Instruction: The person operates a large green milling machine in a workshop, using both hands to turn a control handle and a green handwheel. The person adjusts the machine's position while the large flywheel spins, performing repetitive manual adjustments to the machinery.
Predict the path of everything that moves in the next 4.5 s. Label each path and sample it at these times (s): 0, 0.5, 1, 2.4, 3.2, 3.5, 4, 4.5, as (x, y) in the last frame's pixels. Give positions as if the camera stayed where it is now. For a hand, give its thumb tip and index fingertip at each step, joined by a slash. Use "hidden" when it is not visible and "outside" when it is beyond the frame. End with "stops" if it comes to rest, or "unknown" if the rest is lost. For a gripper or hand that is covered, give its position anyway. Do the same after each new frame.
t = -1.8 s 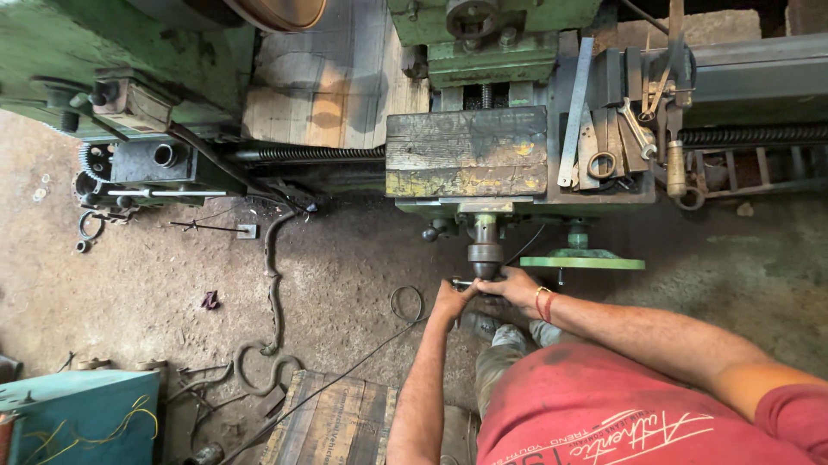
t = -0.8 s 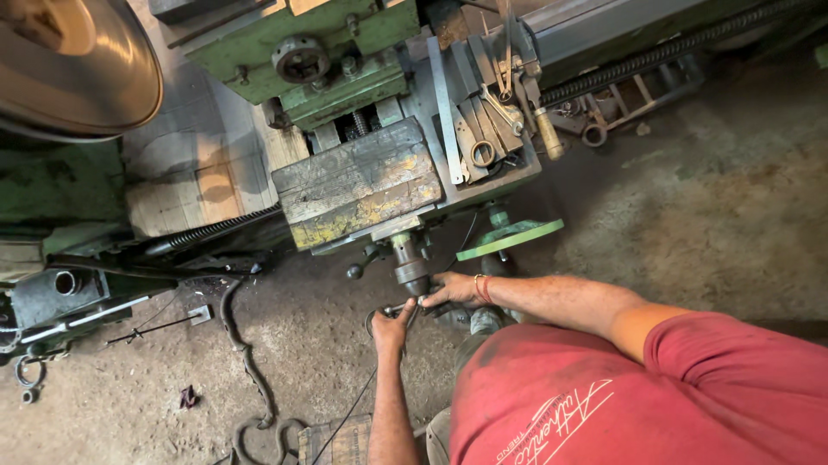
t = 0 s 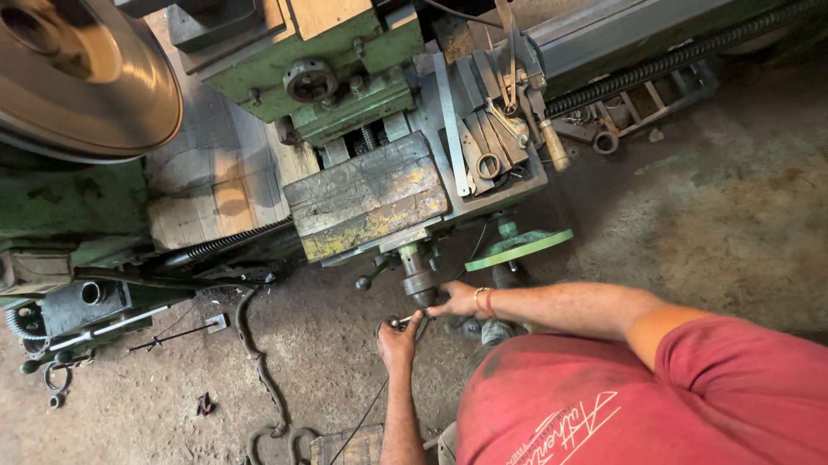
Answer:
steel ball crank handle: (420, 315) (418, 314) (416, 318) (423, 333) (422, 328) (420, 323) stops
left hand: (421, 315)/(397, 325) (416, 315)/(398, 322) (420, 316)/(401, 328) (418, 312)/(441, 323) (422, 307)/(426, 319) (421, 305)/(425, 315) stops
right hand: (427, 315)/(427, 300) (411, 308)/(437, 296) (412, 312)/(439, 298) (421, 312)/(424, 305) (415, 306)/(416, 307) (424, 298)/(426, 304) (418, 300)/(425, 311) (415, 297)/(422, 309)

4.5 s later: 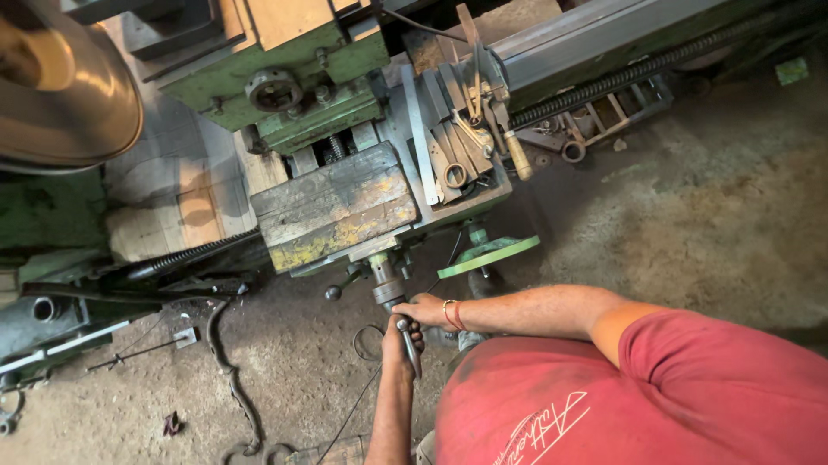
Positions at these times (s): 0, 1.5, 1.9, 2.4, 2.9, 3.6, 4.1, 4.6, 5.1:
steel ball crank handle: (404, 331) (401, 326) (403, 325) (400, 326) (399, 328) (396, 324) (393, 317) (401, 330) (402, 327)
left hand: (397, 311)/(408, 320) (412, 315)/(421, 323) (418, 308)/(429, 326) (418, 308)/(424, 318) (419, 310)/(422, 318) (422, 306)/(419, 319) (423, 297)/(418, 310) (434, 308)/(421, 317) (438, 307)/(429, 313)
right hand: (394, 309)/(401, 321) (400, 315)/(405, 325) (406, 314)/(411, 312) (407, 318)/(409, 313) (409, 321)/(413, 315) (410, 317)/(413, 311) (412, 313)/(415, 306) (418, 316)/(421, 310) (411, 321)/(416, 308)

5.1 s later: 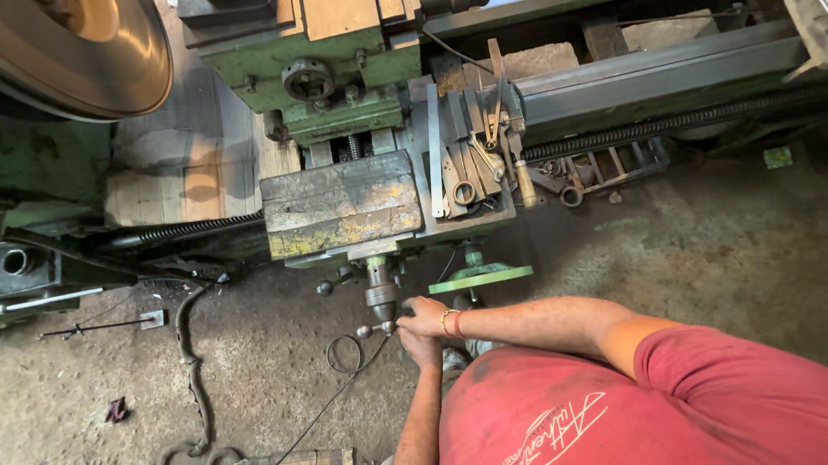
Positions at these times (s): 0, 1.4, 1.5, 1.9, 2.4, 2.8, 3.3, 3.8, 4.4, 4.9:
left hand: (427, 314)/(416, 320) (425, 317)/(416, 316) (424, 318)/(414, 315) (420, 316)/(412, 313) (420, 316)/(415, 315) (420, 318)/(417, 317) (420, 322)/(417, 321) (421, 318)/(411, 312) (384, 328)/(402, 320) (384, 325)/(395, 334)
right hand: (400, 323)/(405, 311) (395, 331)/(404, 320) (394, 332)/(403, 321) (380, 339)/(403, 323) (376, 340)/(401, 326) (371, 337)/(400, 316) (376, 340)/(407, 312) (383, 337)/(400, 318) (386, 332)/(398, 319) (388, 331)/(387, 331)

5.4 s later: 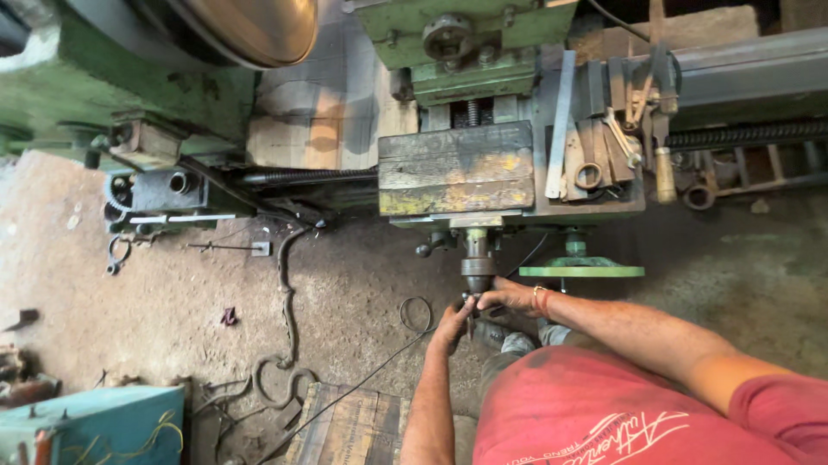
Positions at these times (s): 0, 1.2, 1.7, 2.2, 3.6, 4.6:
left hand: (471, 299)/(477, 303) (472, 298)/(456, 294) (466, 295)/(458, 300) (468, 296)/(457, 307) (468, 295)/(444, 303) (447, 284)/(462, 302)
right hand: (480, 305)/(471, 294) (484, 307)/(476, 290) (489, 307)/(478, 290) (492, 308)/(478, 288) (460, 285)/(490, 282) (464, 290)/(469, 292)

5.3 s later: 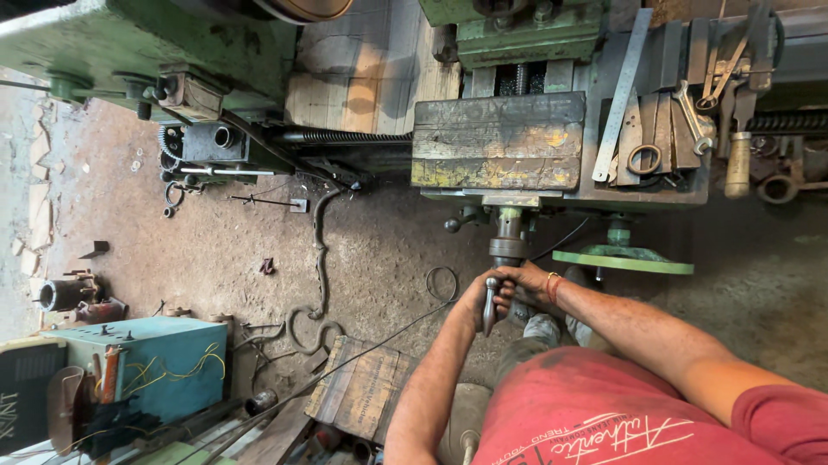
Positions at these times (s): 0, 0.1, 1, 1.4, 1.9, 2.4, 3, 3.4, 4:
green handwheel: (622, 262) (622, 262) (622, 262) (622, 262) (622, 262) (622, 262) (598, 253) stops
left hand: (504, 272)/(505, 284) (504, 271)/(503, 283) (503, 269)/(512, 281) (507, 267)/(515, 281) (511, 274)/(517, 290) (512, 273)/(515, 288) (511, 273)/(515, 289) (521, 272)/(519, 287) (536, 274)/(517, 284)
right hand: (494, 270)/(498, 273) (496, 270)/(499, 274) (498, 258)/(508, 280) (495, 263)/(498, 277) (500, 270)/(500, 280) (502, 268)/(508, 275) (574, 269)/(575, 252) stops

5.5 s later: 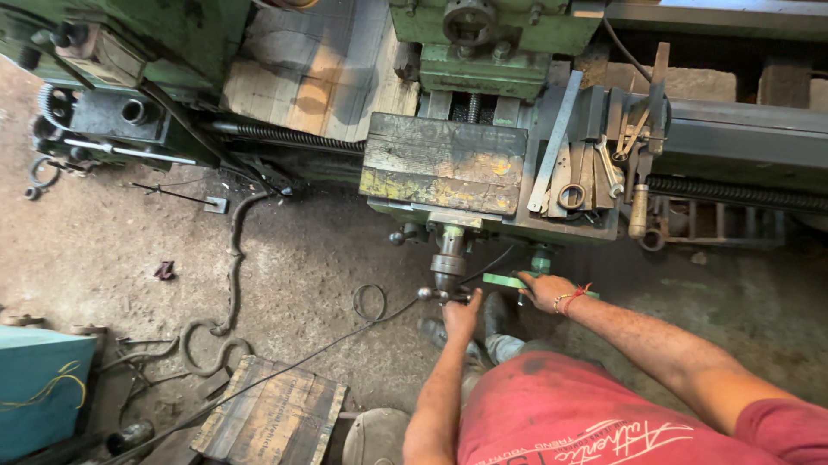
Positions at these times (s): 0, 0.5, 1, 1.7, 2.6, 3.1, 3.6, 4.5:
steel ball crank handle: (445, 296) (445, 295) (455, 286) (446, 284) (441, 281) (438, 284) (447, 290) (460, 283)
green handwheel: (540, 285) (545, 286) (556, 277) (549, 282) (545, 279) (541, 283) (546, 279) (553, 273)
left hand: (479, 291)/(470, 299) (444, 266)/(450, 269) (468, 261)/(464, 266) (469, 266)/(441, 261) (470, 265)/(430, 252) (465, 266)/(426, 254) (454, 284)/(432, 270) (455, 282)/(424, 278)
right hand: (521, 291)/(519, 275) (515, 292)/(513, 268) (489, 292)/(496, 271) (513, 285)/(506, 267) (512, 283)/(505, 266) (508, 287)/(501, 267) (511, 283)/(504, 267) (519, 274)/(509, 265)

